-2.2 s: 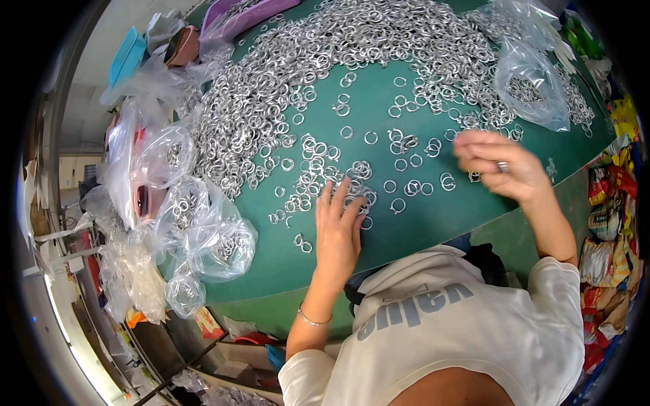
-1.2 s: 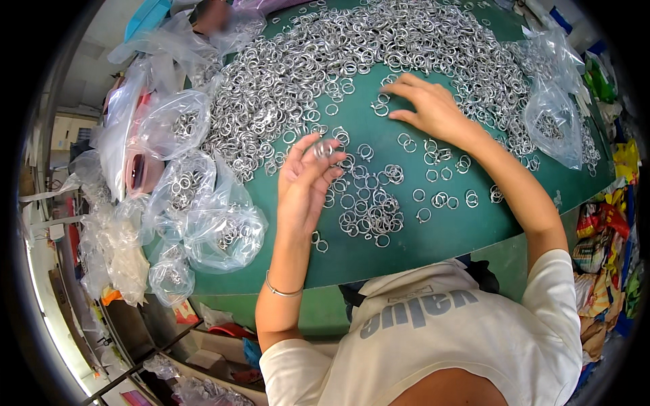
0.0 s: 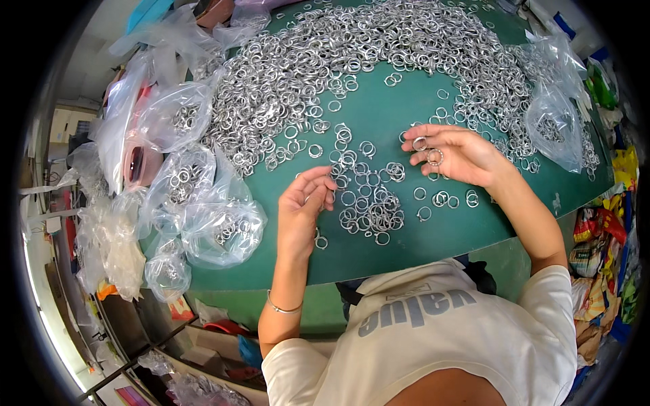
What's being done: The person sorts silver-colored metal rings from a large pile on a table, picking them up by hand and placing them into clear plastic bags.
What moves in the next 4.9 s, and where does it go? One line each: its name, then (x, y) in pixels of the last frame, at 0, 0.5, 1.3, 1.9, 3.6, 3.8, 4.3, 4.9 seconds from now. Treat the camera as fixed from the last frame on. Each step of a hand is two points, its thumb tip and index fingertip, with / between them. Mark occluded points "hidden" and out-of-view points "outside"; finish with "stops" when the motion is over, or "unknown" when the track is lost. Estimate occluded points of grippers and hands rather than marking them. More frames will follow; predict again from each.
handful of silver rings: (428, 151) (410, 144) (382, 133) hidden hidden hidden (423, 183) (423, 189)
handful of silver rings: hidden hidden (340, 162) (307, 163) (299, 189) (309, 191) (334, 195) (368, 201)
left hand: (326, 184)/(329, 168) (315, 155)/(310, 141) (345, 165)/(339, 148) (313, 168)/(307, 156) (301, 195)/(299, 184) (303, 202)/(306, 188) (339, 207)/(339, 200) (363, 204)/(365, 201)
right hand: (428, 133)/(408, 137) (355, 138)/(344, 129) (363, 146)/(358, 142) (363, 158)/(353, 148) (395, 181)/(393, 172) (394, 171)/(400, 164) (409, 196)/(403, 179) (420, 163)/(388, 176)

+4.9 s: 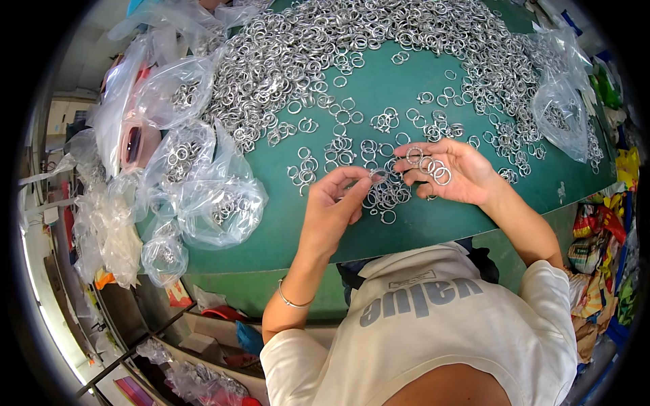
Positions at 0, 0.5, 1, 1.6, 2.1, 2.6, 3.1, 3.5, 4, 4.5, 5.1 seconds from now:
handful of silver rings: (431, 167) (426, 174) (421, 180) (396, 178) (397, 166) (408, 154) (426, 155) (453, 164) (440, 161) (384, 203) hidden
handful of silver rings: (374, 178) (371, 190) (381, 201) (389, 202) hidden hidden hidden hidden hidden hidden hidden
left hand: (369, 181)/(371, 177) (370, 174)/(383, 170) (372, 172)/(396, 169) (386, 191)/(399, 163) (362, 209)/(375, 172) (206, 153)/(198, 135) (368, 163)/(397, 157) (163, 212)/(169, 194) (107, 201)/(108, 193) (353, 192)/(384, 185) (139, 85)/(151, 83)
right hand: (428, 141)/(395, 153) (416, 157)/(399, 163) (391, 187)/(382, 173) (395, 194)/(387, 170) (389, 161)/(389, 159) (398, 124)/(387, 142) (410, 131)/(401, 151) (442, 136)/(433, 143) (433, 126)/(416, 133) (391, 165)/(362, 191) (412, 160)/(404, 164)

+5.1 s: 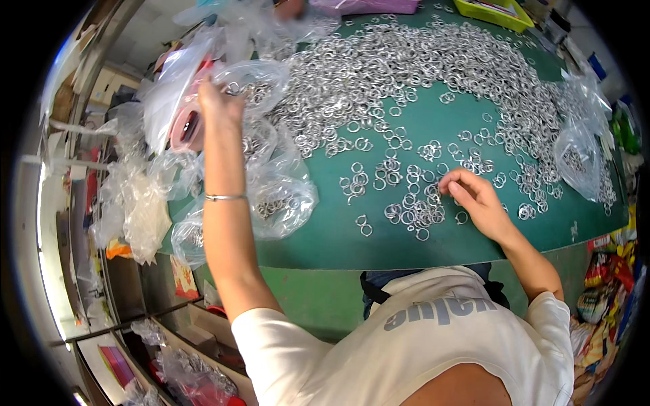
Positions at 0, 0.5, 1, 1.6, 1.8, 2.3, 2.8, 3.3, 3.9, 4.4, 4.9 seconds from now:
small stack of silver rings: hidden hidden hidden hidden hidden hidden (420, 219) (397, 219) (382, 217) (369, 215) (306, 162)
left hand: (212, 71)/(222, 74) (394, 153)/(402, 138) (364, 186)/(385, 177) (398, 201)/(398, 177) (413, 213)/(417, 189) (424, 215)/(434, 198) (422, 198)/(439, 199) (407, 216)/(421, 212) (384, 209)/(392, 195) (371, 229)/(372, 194) (306, 163)/(311, 146)
right hand: (450, 186)/(442, 190) (412, 161)/(404, 134) (472, 202)/(464, 172) (483, 158)/(491, 150) (484, 160)/(490, 157) (512, 161)/(514, 154) (485, 195)/(484, 194) (490, 177)/(489, 164) (463, 187)/(458, 184) (457, 207)/(449, 199) (463, 198)/(456, 195)

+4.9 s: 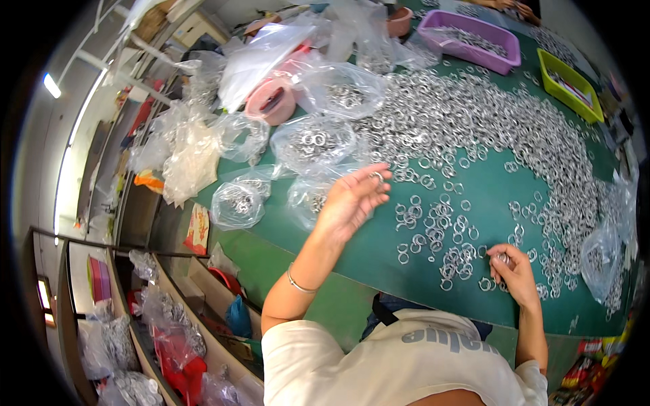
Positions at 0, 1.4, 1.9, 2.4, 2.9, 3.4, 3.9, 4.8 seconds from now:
heap of loose silver rings: hidden hidden (536, 146) (536, 146) (520, 133) (517, 149) (499, 187) (488, 216)
left hand: (377, 179)/(385, 166) (416, 255)/(437, 246) (440, 172)/(449, 146) (457, 130)/(445, 98) (488, 147)/(483, 110) (486, 155)/(496, 132) (465, 201)/(476, 189) (464, 225)/(476, 203)
right hand: (493, 260)/(488, 255) (546, 251)/(538, 249) (575, 222)/(573, 213) (558, 148)/(554, 125) (549, 155)/(539, 130) (539, 170)/(533, 142) (502, 220)/(498, 207) (491, 246)/(504, 209)

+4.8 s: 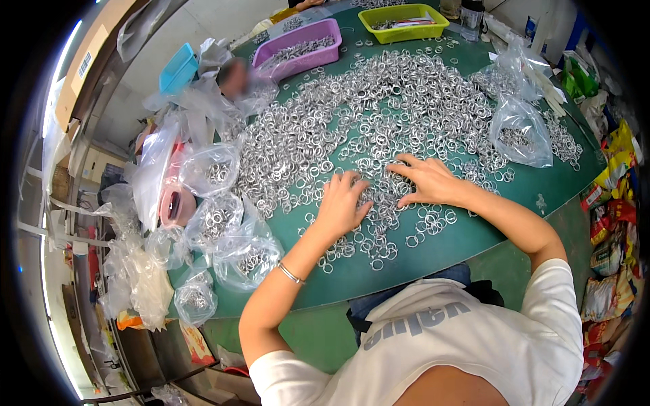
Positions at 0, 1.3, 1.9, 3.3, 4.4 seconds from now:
handful of silver rings: hidden hidden (443, 148) hidden (421, 172)
heap of loose silver rings: (380, 185) (377, 208) (377, 208) (376, 187) (376, 193)
left hand: (367, 206)/(364, 182) (315, 162)/(315, 158) (319, 184)/(324, 165) (361, 210)/(370, 197) (370, 224)/(374, 200)
right hand: (402, 206)/(392, 169) (447, 166)/(448, 160) (429, 155)/(425, 155) (409, 211)/(393, 188) (409, 161)/(405, 169)

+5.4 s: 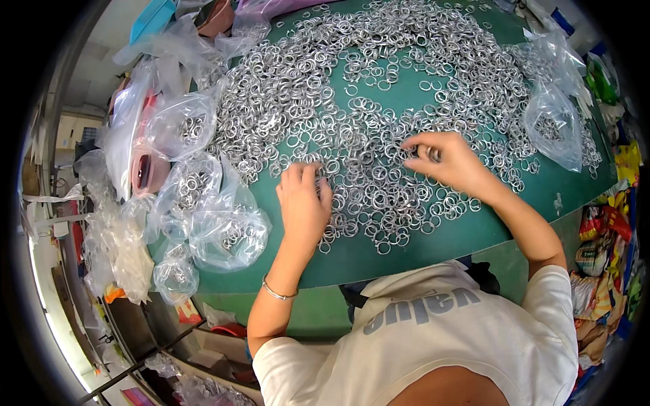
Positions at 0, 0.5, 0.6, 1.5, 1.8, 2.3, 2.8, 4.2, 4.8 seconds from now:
handful of silver rings: (432, 154) hidden hidden hidden hidden (346, 95) (390, 107) (266, 161) hidden
handful of silver rings: hidden hidden hidden hidden (292, 161) (309, 139) (328, 169) hidden hidden
left hand: (323, 182)/(322, 168) (360, 183)/(360, 162) (358, 185)/(360, 168) (321, 161)/(309, 149) (307, 155)/(299, 139) (321, 132)/(318, 132) (305, 154)/(335, 144) (168, 192)/(160, 190) (146, 185)/(130, 180)
right hand: (415, 158)/(412, 144) (444, 127)/(445, 126) (431, 135)/(426, 128) (378, 120)/(375, 109) (317, 126)/(331, 117) (337, 105)/(334, 93) (379, 83)/(372, 94) (261, 172)/(265, 164) (197, 165)/(208, 162)

